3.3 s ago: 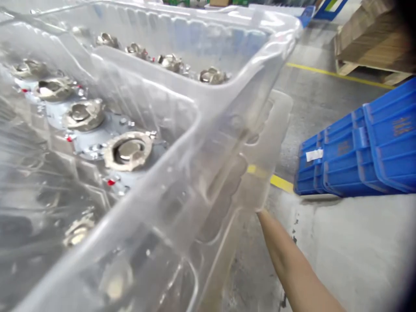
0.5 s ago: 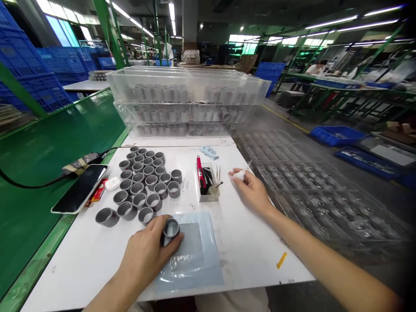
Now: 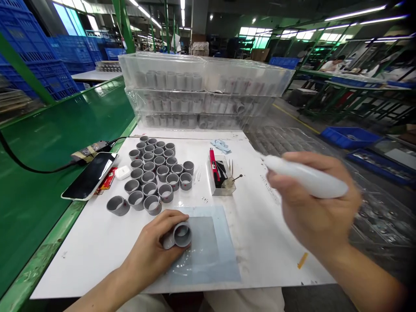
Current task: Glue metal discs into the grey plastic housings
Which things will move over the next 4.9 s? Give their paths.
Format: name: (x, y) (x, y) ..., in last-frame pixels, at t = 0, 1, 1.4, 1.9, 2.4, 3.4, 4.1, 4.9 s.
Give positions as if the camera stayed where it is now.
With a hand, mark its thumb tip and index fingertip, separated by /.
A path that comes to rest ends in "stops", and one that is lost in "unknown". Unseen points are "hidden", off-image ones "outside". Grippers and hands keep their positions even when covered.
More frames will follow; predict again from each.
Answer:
grey plastic housing: (178, 236) (179, 229) stops
white glue bottle: (304, 177) (223, 205) (221, 204) (221, 203) (215, 204) (217, 200) stops
left hand: (184, 241)/(190, 220) (179, 230)/(185, 215) (175, 224)/(184, 216) (183, 233)/(181, 215) (183, 235)/(184, 217) (181, 228)/(182, 218) stops
right hand: (274, 173)/(287, 156) (215, 205)/(205, 210) (214, 204)/(204, 211) (210, 203)/(202, 211) (203, 204)/(202, 218) (211, 192)/(205, 213) (204, 194)/(200, 214) (206, 193)/(210, 217)

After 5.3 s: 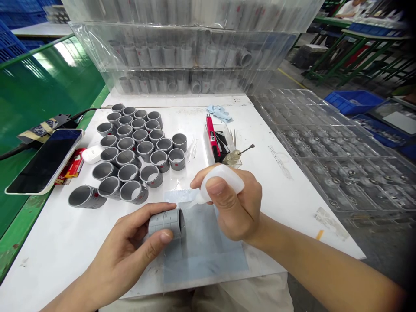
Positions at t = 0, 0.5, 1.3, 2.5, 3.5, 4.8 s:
white glue bottle: (220, 184) (224, 187) (221, 189) (224, 181) (214, 185) (224, 175)
left hand: (172, 224)/(175, 208) (171, 225)/(167, 201) (173, 222)/(169, 205) (166, 222)/(169, 205) (166, 217)/(165, 201) (172, 227)/(166, 204)
right hand: (209, 179)/(208, 208) (212, 187)/(199, 204) (201, 192)/(187, 200) (215, 175)/(199, 195) (198, 183)/(205, 209) (219, 167)/(200, 184)

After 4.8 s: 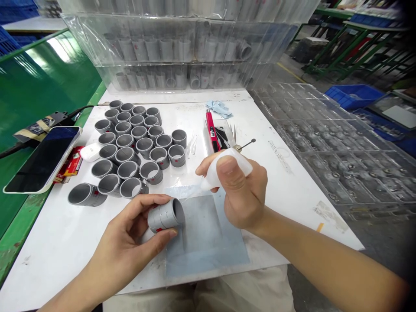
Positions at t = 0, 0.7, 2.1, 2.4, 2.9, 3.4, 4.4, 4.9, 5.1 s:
white glue bottle: (226, 169) (218, 176) (222, 174) (219, 175) (217, 178) (218, 173) (205, 185) (205, 182) (207, 179)
left hand: (173, 223)/(167, 200) (172, 225)/(167, 204) (169, 219)/(168, 201) (167, 220)/(169, 202) (169, 223)/(169, 204) (169, 226)/(168, 211) (167, 230)/(162, 239) stops
right hand: (220, 160)/(201, 179) (202, 172)/(203, 198) (212, 169)/(201, 192) (206, 168)/(219, 202) (204, 172)/(208, 205) (217, 156)/(199, 187) (194, 179)/(189, 205) (194, 170)/(190, 196) (197, 168)/(190, 194)

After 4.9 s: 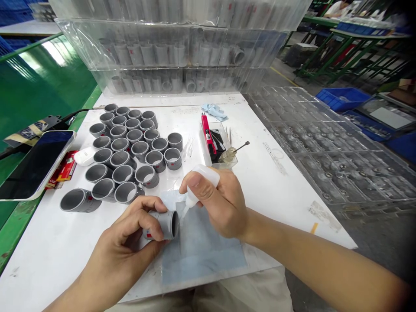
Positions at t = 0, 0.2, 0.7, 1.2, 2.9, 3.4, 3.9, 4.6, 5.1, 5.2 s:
white glue bottle: (200, 185) (202, 182) (202, 185) (198, 186) (248, 138) stops
metal disc: hidden hidden hidden hidden hidden (340, 193) (268, 199) (253, 197) stops
right hand: (188, 173)/(184, 200) (191, 172)/(185, 197) (188, 180)/(186, 204) (184, 179)/(181, 203) (332, 167)/(334, 165) (333, 195)/(338, 191) (285, 203)/(280, 199) (267, 198)/(250, 189) (259, 200)/(255, 192) (261, 199)/(251, 191)

